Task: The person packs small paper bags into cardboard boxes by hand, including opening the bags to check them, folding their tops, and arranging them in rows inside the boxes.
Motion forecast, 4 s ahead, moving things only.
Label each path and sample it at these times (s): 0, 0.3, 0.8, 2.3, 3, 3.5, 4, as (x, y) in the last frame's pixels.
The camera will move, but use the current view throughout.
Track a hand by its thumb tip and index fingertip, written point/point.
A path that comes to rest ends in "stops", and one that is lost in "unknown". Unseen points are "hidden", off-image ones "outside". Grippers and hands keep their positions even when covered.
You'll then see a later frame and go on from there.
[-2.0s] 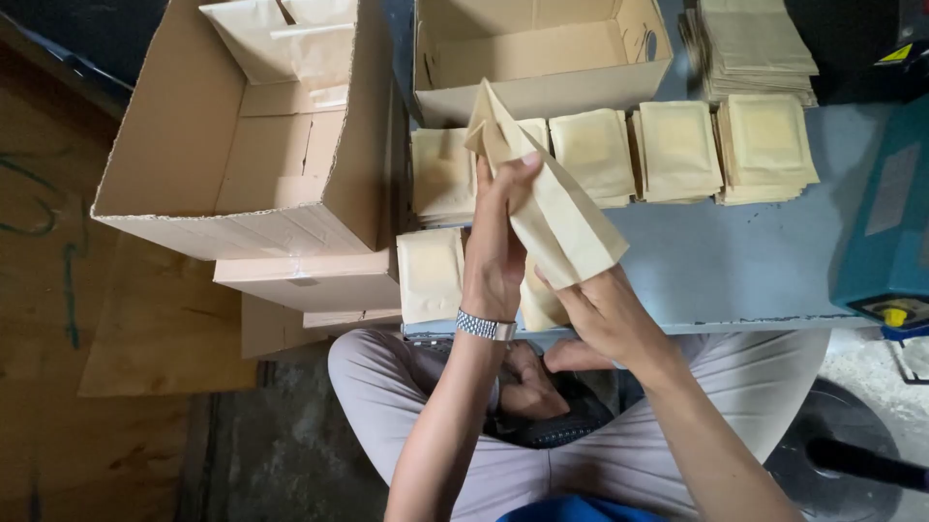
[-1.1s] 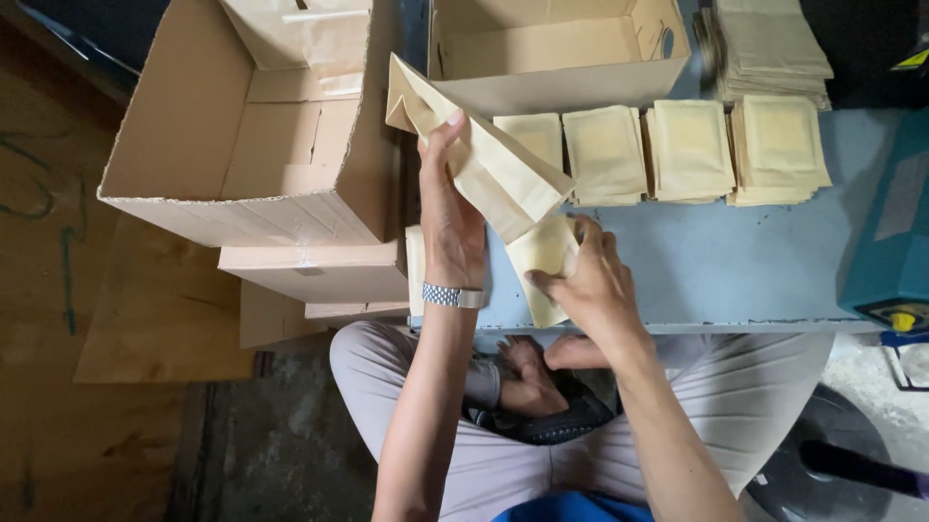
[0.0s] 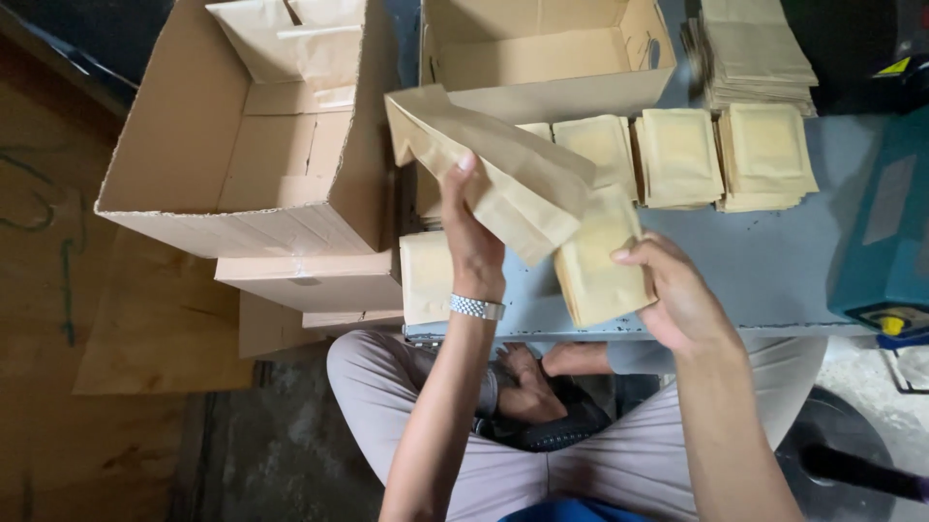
brown paper bag: (491, 171) (521, 189) (543, 204) (572, 239) (580, 268) (584, 275) (575, 272)
left hand: (468, 150)/(463, 149) (476, 180)/(492, 168) (492, 192)/(516, 191) (472, 198)/(538, 194) (512, 252)/(590, 247) (530, 253)/(600, 238) (503, 261)/(586, 246)
right hand: (627, 254)/(622, 245) (608, 248)/(596, 222) (574, 236)/(556, 216) (602, 293)/(595, 298) (603, 324)/(580, 311) (602, 331)/(599, 327) (600, 321)/(597, 332)

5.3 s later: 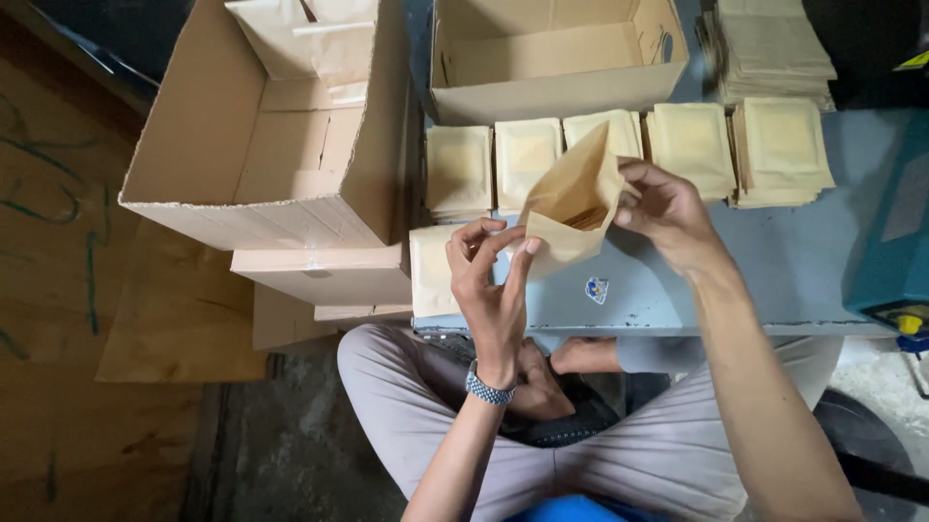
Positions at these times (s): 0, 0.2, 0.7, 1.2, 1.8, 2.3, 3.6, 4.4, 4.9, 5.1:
brown paper bag: (570, 210) (569, 208) (540, 204) (548, 209) (559, 218) (576, 200) (589, 240) (415, 88) (230, 65) (249, 83)
left hand: (540, 246)/(528, 232) (530, 236)/(521, 232) (488, 196)/(486, 193) (503, 214)/(497, 209) (515, 215)/(510, 217) (545, 217)/(524, 200) (554, 226)/(557, 218) (321, 76)/(334, 78) (146, 52)/(163, 54) (195, 73)/(197, 73)
right hand: (614, 222)/(615, 185) (616, 210)/(621, 168) (600, 198)/(612, 187) (577, 249)/(611, 210) (598, 217)/(611, 216) (604, 211)/(621, 199) (648, 203)/(663, 191) (487, 38)/(495, 16) (248, 25)/(247, 21) (260, 51)/(263, 47)

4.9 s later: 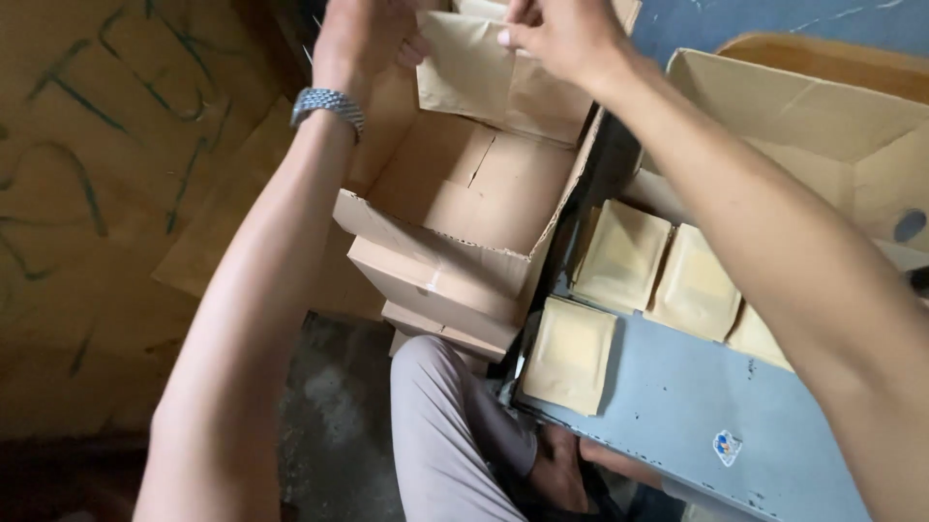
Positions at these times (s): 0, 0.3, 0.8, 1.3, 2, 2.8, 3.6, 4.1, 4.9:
brown paper bag: (467, 65) (458, 75) (470, 85) (463, 78) (498, 69) stops
brown paper bag: hidden hidden hidden hidden hidden outside (820, 429) (788, 474) (839, 505)
left hand: (396, 21)/(411, 30) (410, 42)/(412, 44) (439, 91)/(438, 78) (445, 137)/(460, 139) (634, 233)/(665, 188) (699, 410)/(705, 372) (695, 371)/(698, 321) (709, 460)/(722, 437) (569, 391)/(570, 346)
right hand: (507, 32)/(509, 28) (488, 49)/(493, 47) (505, 60)/(508, 58) (496, 42)/(492, 32) outside outside (847, 514)/(835, 492) outside (601, 393)/(656, 358)

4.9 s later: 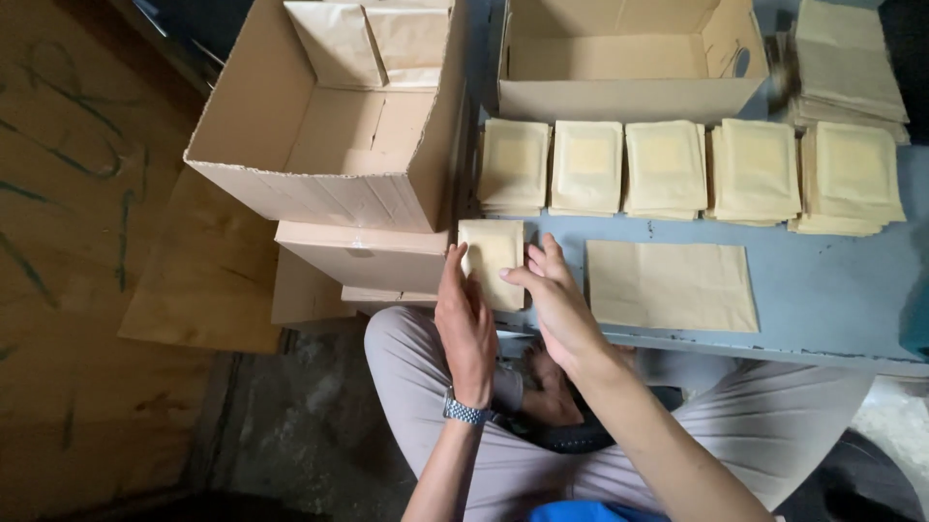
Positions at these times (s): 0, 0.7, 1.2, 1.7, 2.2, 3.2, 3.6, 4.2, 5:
brown paper bag: (671, 286) (671, 286) (671, 286) (671, 286) (671, 286) (671, 286) (671, 286) (671, 286) (671, 226)
stack of small paper sachets: (492, 264) (566, 214) (624, 230) (581, 220) (621, 216) (631, 218) (635, 221) (696, 199) (866, 292)
left hand: (474, 280)/(463, 243) (479, 269)/(464, 239) (535, 236)/(543, 219) (565, 173)/(594, 192) (586, 163)/(612, 193) (595, 164)/(612, 192) (595, 164)/(614, 193) (648, 173)/(637, 175) (606, 250)/(591, 229)
right hand: (501, 272)/(553, 239) (577, 229)/(593, 197) (639, 250)/(657, 220) (600, 227)/(601, 210) (643, 224)/(632, 208) (635, 224)/(637, 212) (628, 225)/(639, 216) (690, 222)/(695, 201) (750, 277)/(759, 250)

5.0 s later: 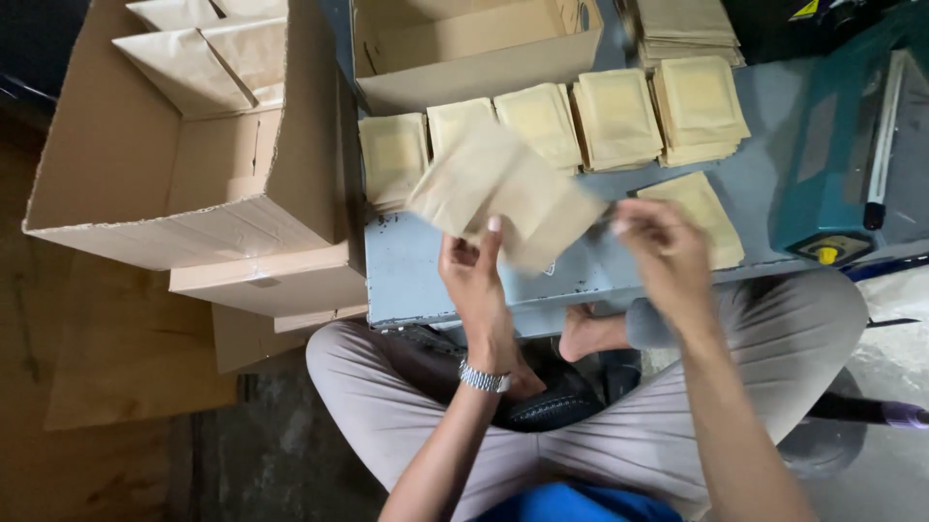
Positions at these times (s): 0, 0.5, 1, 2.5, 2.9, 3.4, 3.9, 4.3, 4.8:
brown paper bag: (505, 196) (519, 193) (514, 186) (519, 143) (496, 151) (455, 126) (461, 123) (450, 123) (451, 128)
stack of small paper sachets: (700, 220) (700, 220) (700, 220) (700, 220) (700, 220) (700, 220) (666, 228) (635, 217) (574, 195)
left hand: (493, 229)/(479, 212) (501, 196)/(388, 187) (498, 209)/(437, 143) (459, 132)/(470, 121) (472, 149)/(510, 145) (431, 120)/(455, 107) (434, 119)/(454, 106) (428, 117)/(444, 105) (430, 118)/(452, 111)
right hand: (625, 227)/(629, 200) (568, 209)/(571, 205) (585, 179)/(616, 174) (516, 224)/(515, 217) (489, 232)/(499, 247) (638, 212)/(644, 192) (662, 240)/(717, 216) (646, 249)/(675, 213) (584, 216)/(609, 185)

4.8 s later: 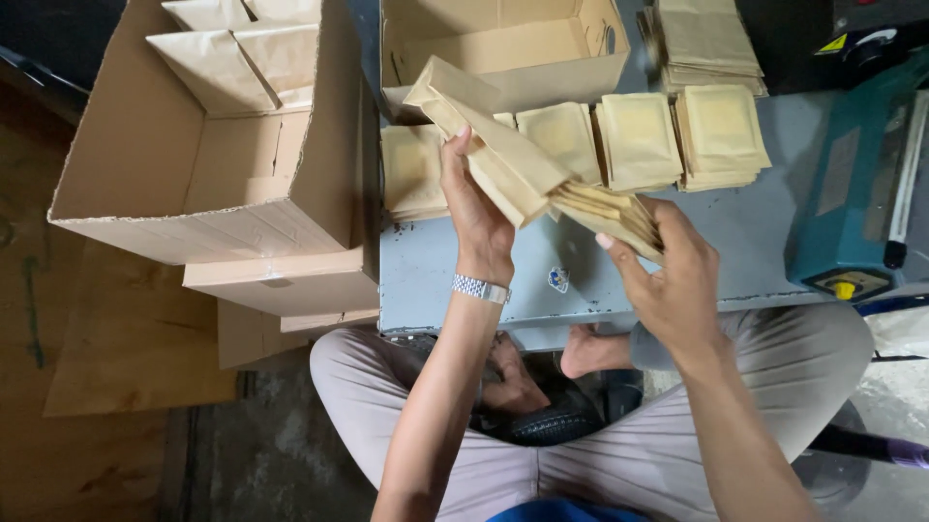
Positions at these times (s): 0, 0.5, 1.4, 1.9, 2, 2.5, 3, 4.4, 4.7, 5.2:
brown paper bag: (486, 142) (485, 141) (485, 168) (483, 171) (482, 171) (478, 167) (491, 135) (525, 141) (521, 142) (527, 148)
stack of small paper sachets: (610, 218) (604, 219) (577, 283) (596, 284) (606, 280) (603, 268) (602, 244) (631, 239) (630, 240) (619, 251)
left hand: (458, 128)/(478, 122) (460, 132)/(482, 123) (450, 172)/(492, 162) (441, 181)/(482, 169) (440, 183)/(479, 172) (446, 181)/(487, 171) (443, 171)/(477, 136) (502, 182)/(485, 166) (501, 183)/(483, 167) (518, 193)/(499, 166)
right hand: (608, 235)/(636, 205) (588, 234)/(618, 211) (595, 276)/(569, 250) (615, 272)/(577, 240) (629, 269)/(587, 236) (615, 250)/(573, 229) (620, 234)/(587, 199) (637, 242)/(637, 218) (637, 241)/(639, 215) (628, 244)/(621, 211)

